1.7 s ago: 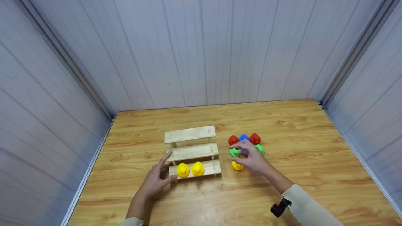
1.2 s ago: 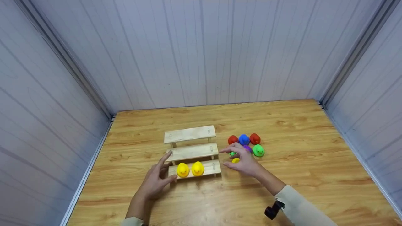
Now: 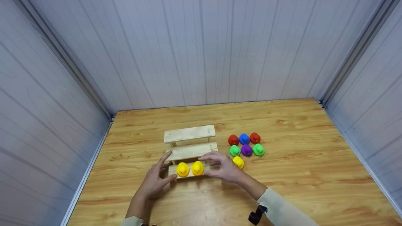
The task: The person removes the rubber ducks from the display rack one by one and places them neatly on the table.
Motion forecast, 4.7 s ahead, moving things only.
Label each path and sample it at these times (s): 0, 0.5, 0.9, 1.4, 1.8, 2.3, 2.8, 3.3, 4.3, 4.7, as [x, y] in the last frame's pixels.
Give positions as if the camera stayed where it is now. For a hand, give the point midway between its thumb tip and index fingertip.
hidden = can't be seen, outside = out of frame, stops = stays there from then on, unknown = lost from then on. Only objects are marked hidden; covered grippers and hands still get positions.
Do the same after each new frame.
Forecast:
yellow rubber duck: [198, 168] [198, 168] [197, 169] [197, 169] [197, 170] [197, 170] [200, 169] [207, 167] [228, 160] [236, 158]
right hand: [199, 165] [194, 167] [193, 169] [192, 170] [192, 172] [192, 171] [195, 170] [203, 169] [225, 161] [233, 159]

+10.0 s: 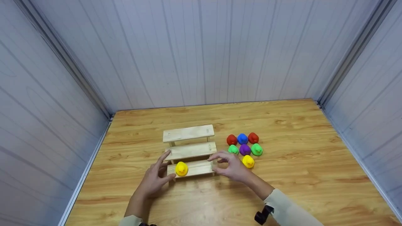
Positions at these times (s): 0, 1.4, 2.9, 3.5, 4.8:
yellow rubber duck: [181, 169] [181, 169] [182, 170] [183, 171] [191, 171]
right hand: [208, 164] [182, 170] [178, 172] [179, 172] [187, 172]

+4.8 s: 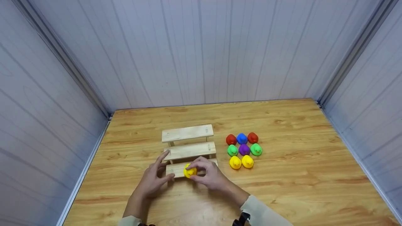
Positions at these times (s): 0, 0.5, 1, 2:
yellow rubber duck: [190, 171] [198, 168] [210, 166] [233, 156]
right hand: [185, 172] [194, 170] [206, 166] [230, 157]

